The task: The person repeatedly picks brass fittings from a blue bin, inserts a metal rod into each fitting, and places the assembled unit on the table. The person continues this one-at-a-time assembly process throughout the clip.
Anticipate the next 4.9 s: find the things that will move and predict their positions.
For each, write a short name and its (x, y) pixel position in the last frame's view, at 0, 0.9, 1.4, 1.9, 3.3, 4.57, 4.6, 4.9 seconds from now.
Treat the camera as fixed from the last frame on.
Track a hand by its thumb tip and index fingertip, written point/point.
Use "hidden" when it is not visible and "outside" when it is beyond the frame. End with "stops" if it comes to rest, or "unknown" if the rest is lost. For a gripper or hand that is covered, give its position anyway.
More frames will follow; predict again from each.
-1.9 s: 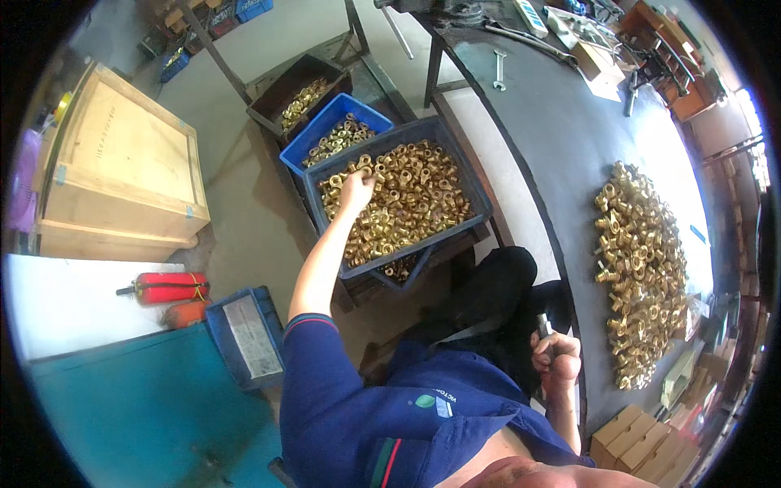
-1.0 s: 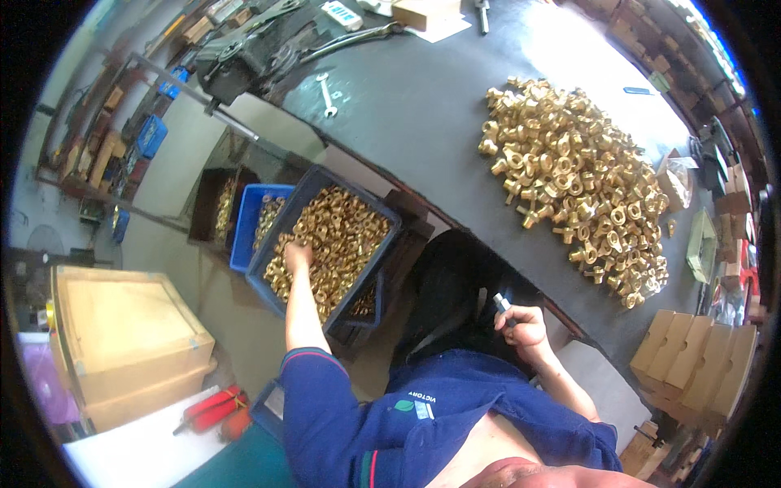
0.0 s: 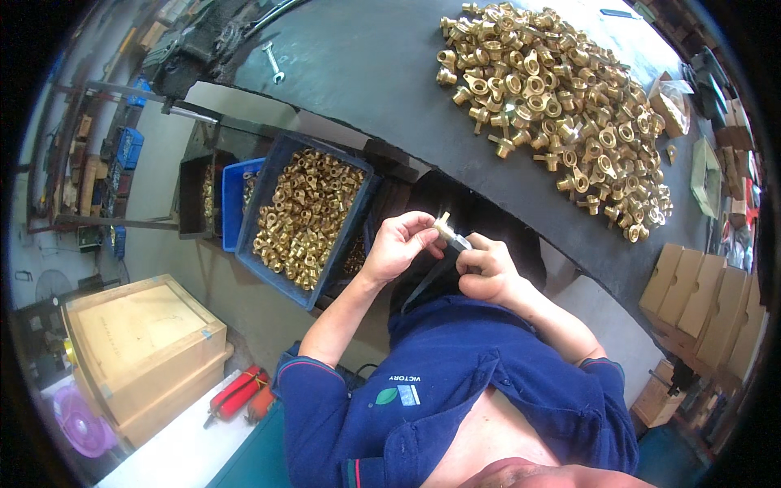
steel rod gauge: (465, 249) (504, 245) (491, 250) (475, 253) (466, 257) (544, 253) (547, 254) (516, 255)
brass fitting: (444, 228) (470, 33) hidden hidden hidden hidden hidden hidden
brass fitting: hidden hidden hidden hidden (443, 238) (581, 18) (581, 18) hidden
left hand: (436, 233)/(442, 229) (476, 41)/(469, 38) (302, 156)/(300, 145) (298, 255)/(296, 247) (435, 245)/(442, 239) (574, 26)/(584, 21) (575, 27)/(586, 20) (383, 67)/(380, 50)
right hand: (466, 279)/(467, 273) (517, 260)/(512, 259) (506, 254)/(500, 264) (485, 260)/(485, 264) (473, 288)/(464, 283) (542, 284)/(536, 276) (544, 285)/(539, 277) (519, 285)/(515, 279)

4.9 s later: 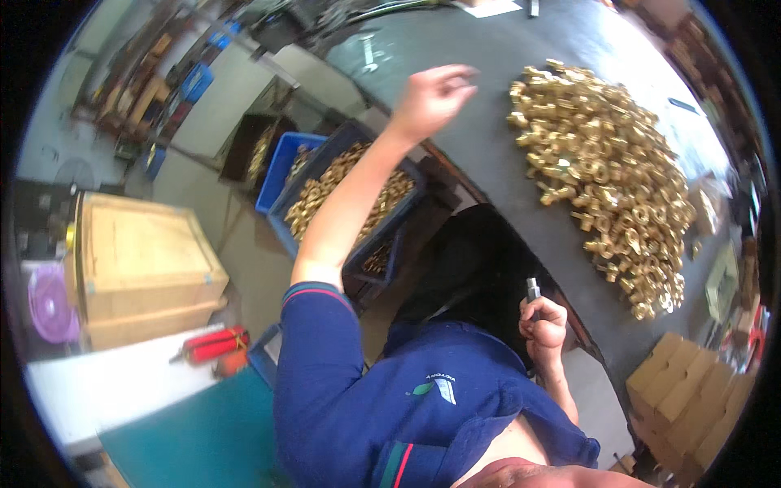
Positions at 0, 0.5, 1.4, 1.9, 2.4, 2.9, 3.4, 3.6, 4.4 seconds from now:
steel rod gauge: (533, 296) (496, 278) (469, 273) (497, 283) (543, 296) (538, 294) (504, 277) (504, 272) (508, 277)
brass fitting: hidden (352, 202) (433, 230) (488, 262) (649, 116) hidden hidden hidden hidden
left hand: (473, 91)/(475, 75) (354, 210)/(355, 203) (426, 234)/(431, 230) (481, 263)/(486, 259) (650, 117)/(646, 113) (521, 97)/(525, 81) (358, 225)/(362, 216) (360, 222)/(364, 214) (341, 260)/(339, 252)
right hand: (528, 325)/(526, 318) (498, 308)/(494, 301) (471, 305)/(465, 300) (497, 307)/(493, 303) (537, 325)/(539, 318) (535, 320)/(538, 314) (511, 297)/(508, 298) (510, 292)/(508, 294) (514, 306)/(509, 298)

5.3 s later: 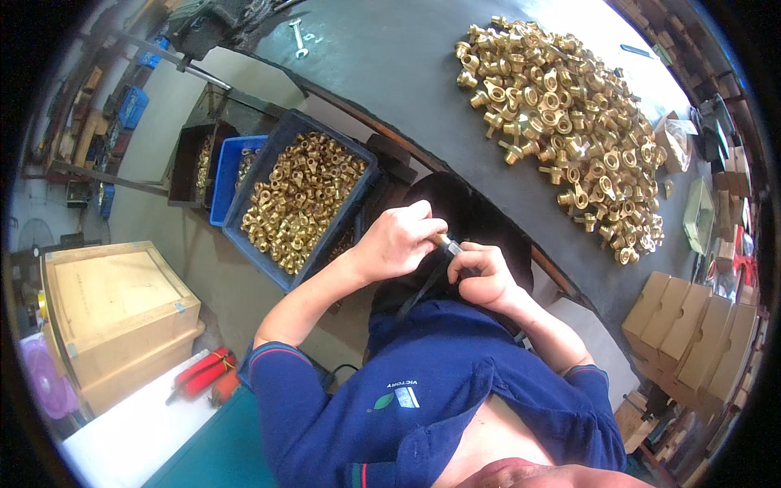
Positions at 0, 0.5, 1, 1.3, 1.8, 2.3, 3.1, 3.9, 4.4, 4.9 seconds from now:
steel rod gauge: (459, 254) (469, 259) (489, 251) (516, 239) (539, 255) (533, 263) (483, 252) (478, 261) (463, 259) (489, 263)
brass fitting: (439, 238) (450, 245) (481, 230) (509, 207) (595, 55) hidden hidden hidden hidden hidden
brass fitting: hidden hidden hidden hidden hidden hidden hidden (288, 219) (444, 236) (477, 239)
left hand: (431, 243)/(440, 230) (450, 256)/(459, 244) (475, 234)/(479, 228) (499, 208)/(504, 205) (593, 55)/(589, 53) (476, 60)/(470, 43) (283, 220)/(282, 215) (291, 222)/(292, 222) (433, 241)/(441, 239) (464, 241)/(473, 239)
right hand: (467, 285)/(456, 281) (474, 285)/(466, 286) (489, 272)/(493, 275) (515, 261)/(518, 265) (533, 286)/(530, 277) (533, 289)/(531, 285) (489, 281)/(484, 275) (481, 292)/(473, 285) (463, 298)/(460, 288) (500, 265)/(502, 278)

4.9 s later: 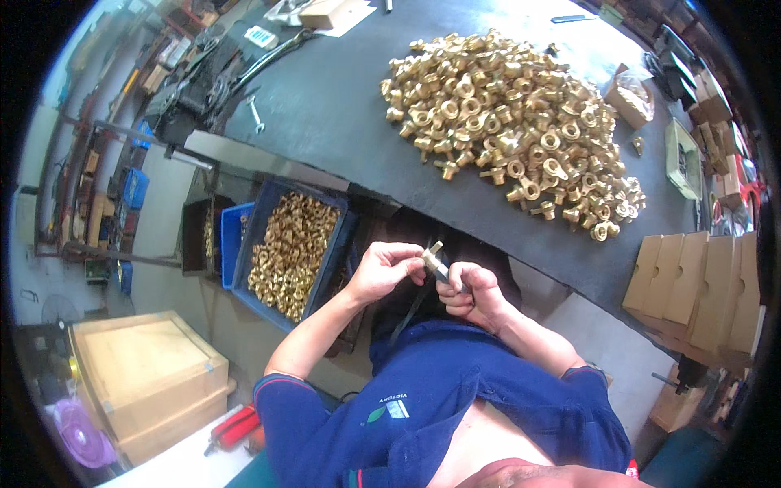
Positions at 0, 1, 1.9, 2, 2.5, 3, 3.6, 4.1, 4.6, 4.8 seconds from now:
steel rod gauge: (447, 276) (511, 267) (449, 263) (448, 266) (423, 272) (435, 277) (459, 271) (495, 267) (482, 272) (465, 269)
brass fitting: hidden hidden (265, 249) (263, 249) (302, 245) (413, 261) (444, 255) (486, 34) hidden hidden
left hand: (420, 261)/(430, 257) (465, 72)/(468, 60) (276, 264)/(274, 259) (271, 263)/(270, 260) (300, 254)/(298, 244) (406, 268)/(412, 261) (433, 260)/(440, 256) (489, 33)/(482, 30) (317, 150)/(317, 142) (266, 252)/(265, 246)
right hand: (458, 275)/(462, 287) (517, 291)/(511, 289) (460, 290)/(452, 283) (460, 292)/(452, 287) (435, 300)/(428, 296) (438, 309)/(435, 302) (471, 286)/(473, 286) (505, 287)/(501, 289) (491, 284)/(492, 288) (475, 283)/(474, 284)

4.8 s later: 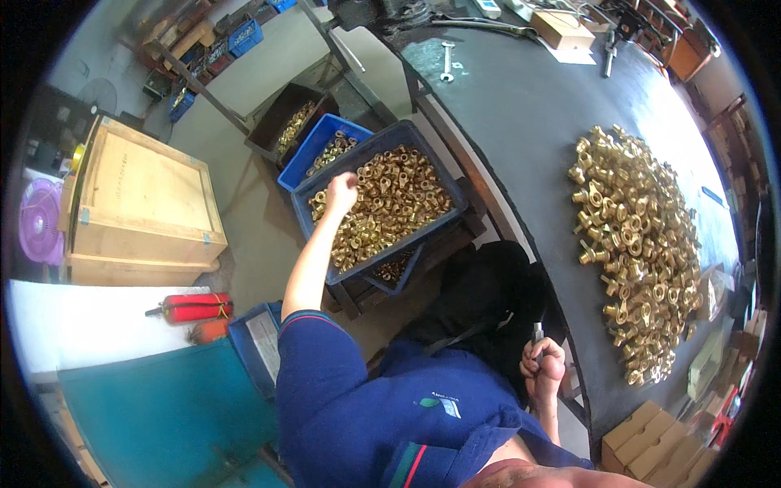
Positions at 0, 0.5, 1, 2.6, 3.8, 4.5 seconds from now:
steel rod gauge: (538, 339) (528, 324) (515, 326) (586, 340) (538, 328) (531, 332)
brass fitting: hidden (347, 177) (345, 180) (606, 315) hidden hidden
left hand: (353, 185)/(356, 179) (344, 190)/(346, 178) (348, 183)/(345, 178) (596, 308)/(604, 311) (341, 204)/(335, 205) (346, 198)/(337, 200)
right hand: (536, 355)/(537, 356) (527, 340)/(527, 340) (509, 354)/(505, 346) (567, 356)/(565, 361) (533, 351)/(532, 349) (525, 356)/(525, 352)

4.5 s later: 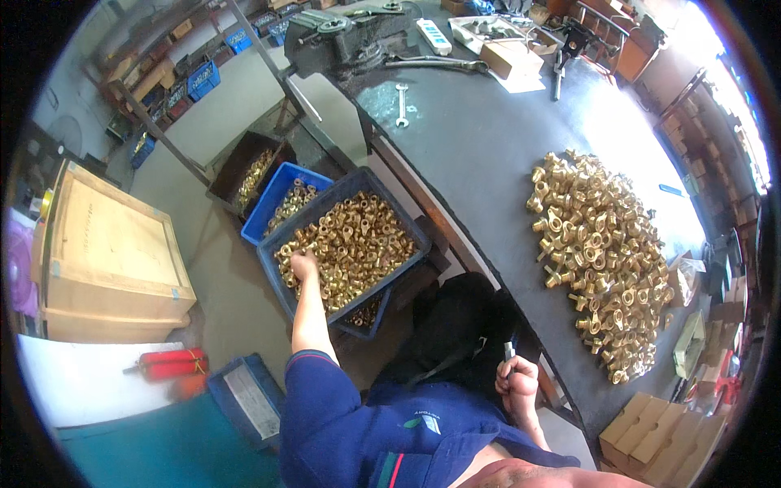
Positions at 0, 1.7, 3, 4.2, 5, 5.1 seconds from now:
steel rod gauge: (509, 356) (542, 360) (515, 353) (506, 355) (484, 361) (486, 363)
brass fitting: (300, 253) (544, 299) hidden hidden hidden hidden
brass fitting: hidden hidden hidden hidden (456, 320) (474, 339)
left hand: (307, 250)/(299, 251) (543, 307)/(541, 308) (309, 256)/(308, 251) (330, 275)/(319, 266) (451, 323)/(456, 323) (470, 341)/(473, 339)
right hand: (507, 379)/(507, 376) (542, 378)/(542, 379) (515, 368)/(516, 371) (501, 378)/(502, 374) (479, 396)/(477, 388) (479, 396)/(477, 388)

